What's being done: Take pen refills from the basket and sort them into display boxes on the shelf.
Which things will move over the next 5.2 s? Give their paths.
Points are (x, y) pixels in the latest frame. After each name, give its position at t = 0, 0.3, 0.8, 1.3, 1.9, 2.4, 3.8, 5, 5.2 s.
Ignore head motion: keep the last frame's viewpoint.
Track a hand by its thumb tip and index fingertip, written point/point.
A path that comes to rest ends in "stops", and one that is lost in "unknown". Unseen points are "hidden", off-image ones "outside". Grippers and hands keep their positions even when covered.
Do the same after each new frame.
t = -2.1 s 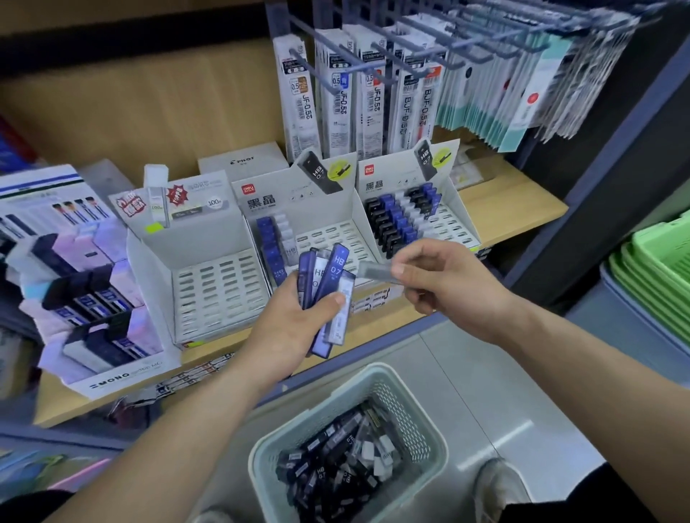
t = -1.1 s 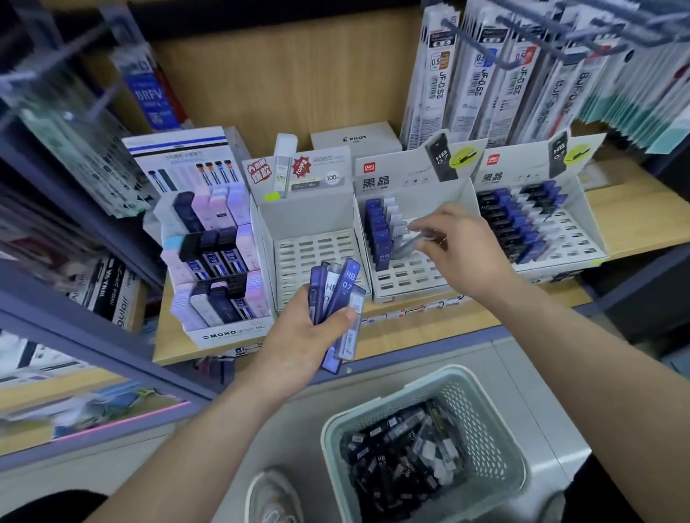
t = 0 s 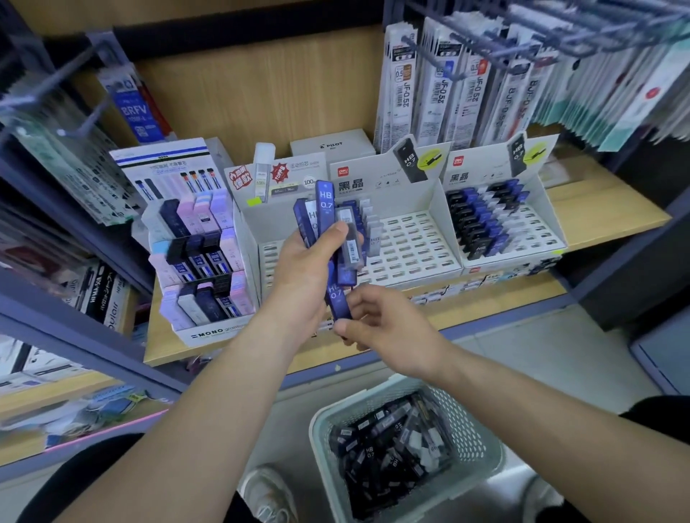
bunch of pencil lead cases: (329, 237) (325, 235) (333, 286) (309, 304) (313, 303) (338, 302) (418, 265) (447, 247) (444, 246)
blue pencil lead case: (337, 302) (379, 300) (411, 278) (372, 258) (359, 255) hidden hidden (369, 258) (369, 258)
blue pencil lead case: (326, 216) (327, 218) (338, 270) (316, 289) (320, 286) (357, 262) (512, 204) (525, 194) (530, 201)
clear pencil lead case: (349, 238) (345, 245) (348, 299) (324, 318) (329, 315) (356, 315) (434, 276) (462, 258) (461, 255)
clear pencil lead case: hidden hidden hidden hidden hidden hidden (418, 248) (445, 232) (442, 230)
left hand: (341, 227)/(348, 225) (338, 232)/(342, 227) (347, 283)/(344, 275) (324, 303)/(321, 298) (331, 300)/(329, 292) (359, 298)/(357, 282) (434, 260)/(433, 249) (462, 243)/(460, 236) (460, 242)/(461, 232)
right hand: (334, 326)/(339, 319) (386, 333)/(387, 318) (413, 263)/(421, 244) (382, 252)/(386, 243) (361, 249)/(358, 242) (363, 252)/(371, 253) (519, 191)/(520, 176) (535, 192)/(529, 182) (483, 222)/(472, 215)

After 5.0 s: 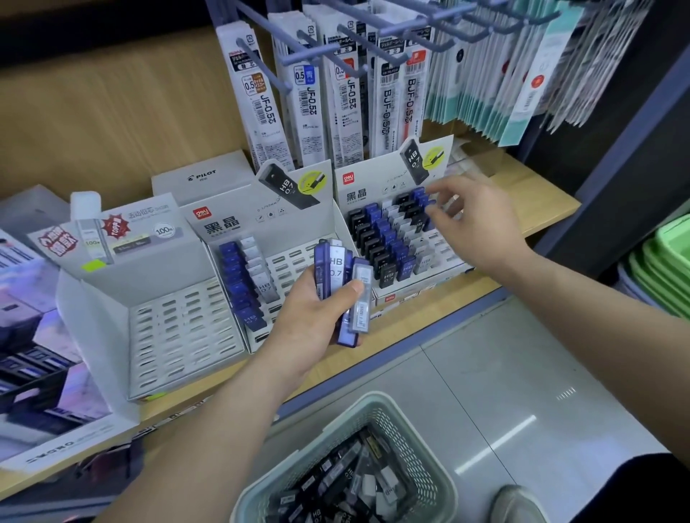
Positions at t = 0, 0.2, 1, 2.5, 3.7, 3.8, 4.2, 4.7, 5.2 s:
bunch of pencil lead cases: (341, 287) (335, 288) (299, 307) (349, 278) (339, 283) (344, 288) (338, 301) (306, 280) (304, 280)
clear pencil lead case: (360, 298) (356, 296) (329, 313) (458, 199) hidden hidden hidden hidden hidden
blue pencil lead case: hidden hidden hidden (360, 296) (349, 303) (355, 309) (368, 328) (357, 304) (352, 358)
clear pencil lead case: (336, 270) (330, 269) (302, 291) (351, 266) (339, 272) (344, 276) (345, 293) (310, 280) (312, 281)
left hand: (356, 280)/(355, 270) (351, 281)/(352, 268) (323, 302)/(320, 279) (363, 270)/(359, 261) (353, 277)/(353, 269) (360, 285)/(357, 272) (365, 304)/(366, 287) (334, 296)/(327, 283) (329, 292)/(321, 281)
right hand: (433, 204)/(427, 193) (369, 256)/(359, 248) (316, 288)/(335, 278) (469, 191)/(468, 187) (433, 214)/(426, 216) (403, 242)/(394, 243) (375, 289)/(373, 289) (376, 276)/(385, 271) (344, 374)/(336, 321)

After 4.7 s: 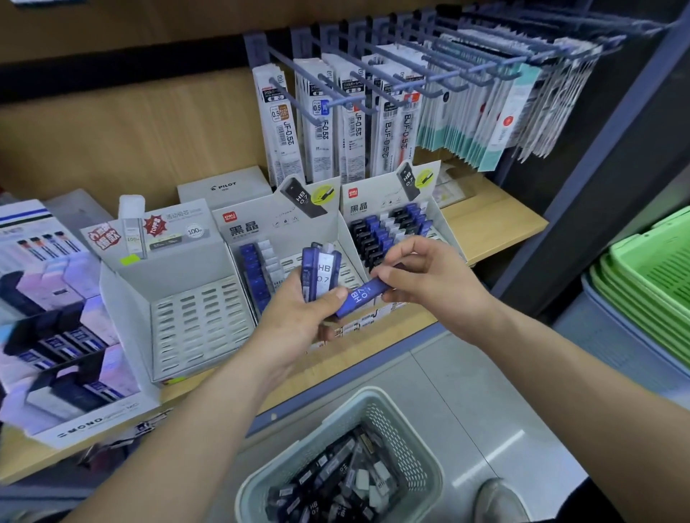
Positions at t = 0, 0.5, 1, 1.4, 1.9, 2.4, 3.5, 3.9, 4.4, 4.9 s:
bunch of pencil lead cases: (320, 275) (319, 274) (279, 293) (217, 329) (211, 341) (211, 338) (225, 325) (245, 318) (291, 310) (353, 271)
blue pencil lead case: (363, 294) (359, 339) (347, 318) (294, 305) (277, 314) (279, 310) hidden hidden hidden (271, 320)
blue pencil lead case: hidden hidden hidden hidden hidden hidden (250, 319) (281, 306) (329, 298) (439, 232)
clear pencil lead case: (323, 275) (325, 276) (286, 293) (223, 331) (217, 341) (215, 340) (229, 327) (252, 318) (297, 313) (359, 274)
left hand: (344, 288)/(338, 278) (340, 285)/(333, 276) (298, 305)/(297, 289) (239, 344)/(236, 329) (232, 355)/(229, 338) (233, 353)/(230, 335) (253, 338)/(258, 321) (271, 332)/(277, 318) (311, 328)/(312, 312) (371, 289)/(368, 275)
right hand: (380, 271)/(387, 267) (353, 351)/(346, 308) (349, 295)/(358, 285) (299, 294)/(302, 286) (285, 303)/(286, 296) (283, 297)/(283, 293) (243, 315)/(250, 306) (294, 297)/(282, 283) (332, 281)/(329, 269) (448, 225)/(446, 218)

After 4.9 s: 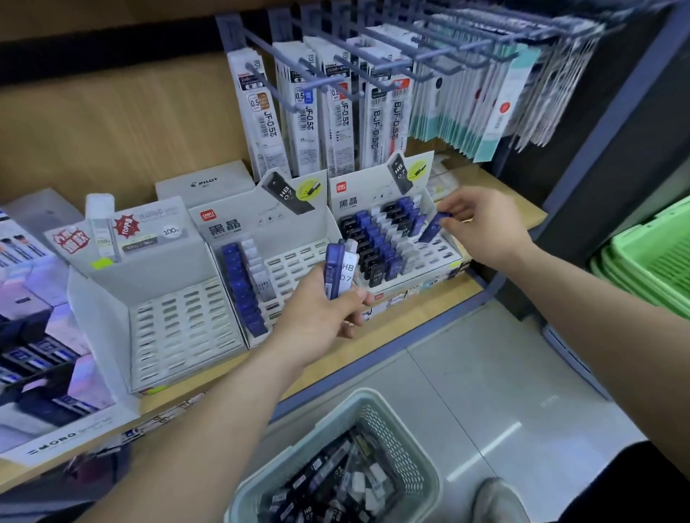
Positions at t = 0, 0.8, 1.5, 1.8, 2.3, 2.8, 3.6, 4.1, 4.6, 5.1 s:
bunch of pencil lead cases: (341, 271) (341, 274) (332, 275) (326, 272) (322, 275) (333, 272) (328, 274) (336, 275) (329, 272) (275, 310)
clear pencil lead case: (347, 274) (348, 277) (343, 277) (347, 267) (404, 208) (429, 203) (424, 206) hidden hidden hidden
clear pencil lead case: hidden hidden hidden hidden (330, 272) (342, 268) (336, 272) (347, 269) (361, 269) (310, 276)
black pencil lead case: hidden hidden hidden hidden hidden hidden hidden hidden (339, 265) (285, 305)
blue pencil lead case: hidden hidden hidden hidden hidden hidden hidden hidden (322, 272) (270, 309)
left hand: (360, 289)/(357, 275) (360, 291)/(360, 278) (360, 288)/(361, 277) (354, 281)/(354, 274) (341, 290)/(342, 277) (350, 287)/(353, 276) (345, 288)/(348, 278) (355, 289)/(360, 282) (353, 283)/(361, 275) (294, 326)/(301, 316)
right hand: (442, 219)/(439, 211) (433, 225)/(422, 222) (343, 274)/(346, 246) (351, 258)/(350, 249) (412, 189)/(413, 182) (438, 199)/(436, 194) (427, 200)/(420, 196) (356, 232)/(353, 239) (364, 233)/(371, 241) (316, 234)/(321, 230)

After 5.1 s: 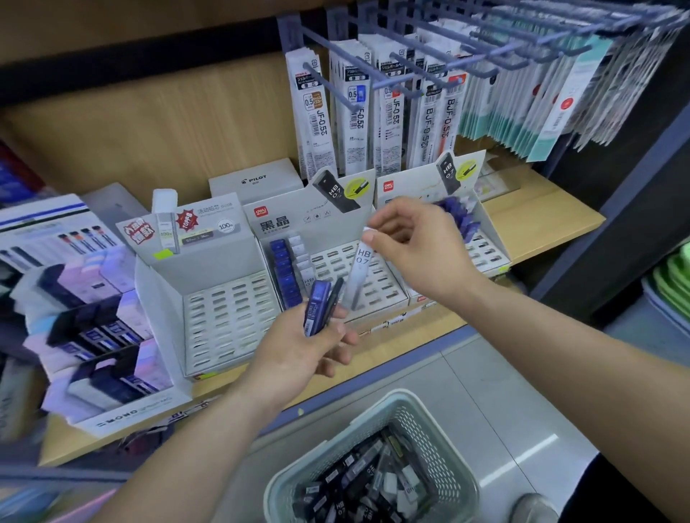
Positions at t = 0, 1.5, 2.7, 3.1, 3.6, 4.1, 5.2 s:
bunch of pencil lead cases: (321, 307) (270, 325) hidden hidden hidden hidden hidden
clear pencil lead case: (357, 275) (310, 286) (312, 293) stops
black pencil lead case: (331, 303) (284, 318) (386, 267) (358, 239) (321, 244) (314, 244) (314, 244)
blue pencil lead case: (316, 306) (263, 325) (339, 318) (335, 313) (294, 311) (279, 309) (419, 266)
left hand: (340, 325)/(346, 315) (288, 341)/(296, 331) (358, 324)/(359, 321) (350, 314)/(355, 320) (309, 313)/(318, 318) (290, 311)/(303, 315) (405, 293)/(410, 288)
right hand: (364, 234)/(370, 230) (313, 277)/(304, 278) (393, 238)/(391, 227) (372, 223)/(374, 213) (333, 233)/(325, 228) (323, 222)/(308, 211) (434, 243)/(438, 236)

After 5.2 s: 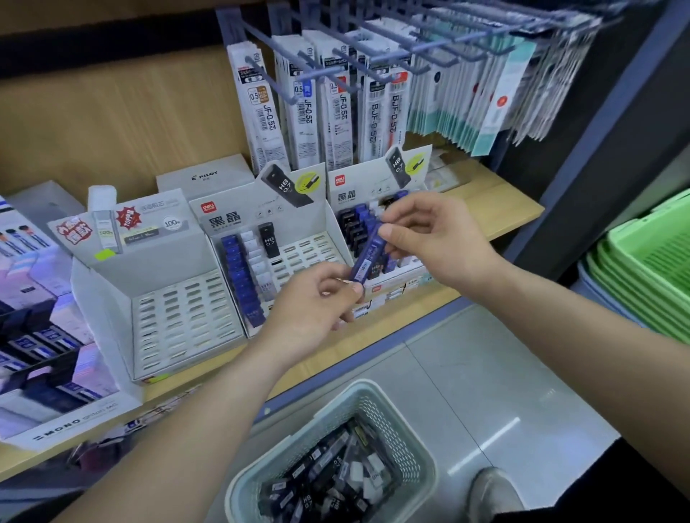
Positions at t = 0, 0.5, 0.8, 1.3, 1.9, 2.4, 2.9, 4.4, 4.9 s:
blue pencil lead case: (368, 254) (445, 230) (441, 224) (428, 229) (424, 225) (427, 229) (427, 229) hidden hidden
pale green plastic basket: (332, 463) (332, 463) (332, 463) (332, 463) (332, 463) (332, 463) (332, 463) (324, 477) (323, 476)
left hand: (357, 282)/(361, 277) (367, 278)/(371, 269) (360, 282)/(361, 271) (361, 296)/(354, 278) (373, 309)/(372, 272) (377, 310)/(374, 277) (336, 497)/(327, 459) (352, 455)/(350, 434) (378, 430)/(359, 431)
right hand: (381, 232)/(384, 226) (455, 214)/(453, 220) (454, 219)/(449, 205) (445, 216)/(431, 216) (434, 221)/(424, 219) (442, 234)/(434, 218) (407, 437)/(413, 409) (386, 402)/(397, 412) (386, 401)/(399, 413)

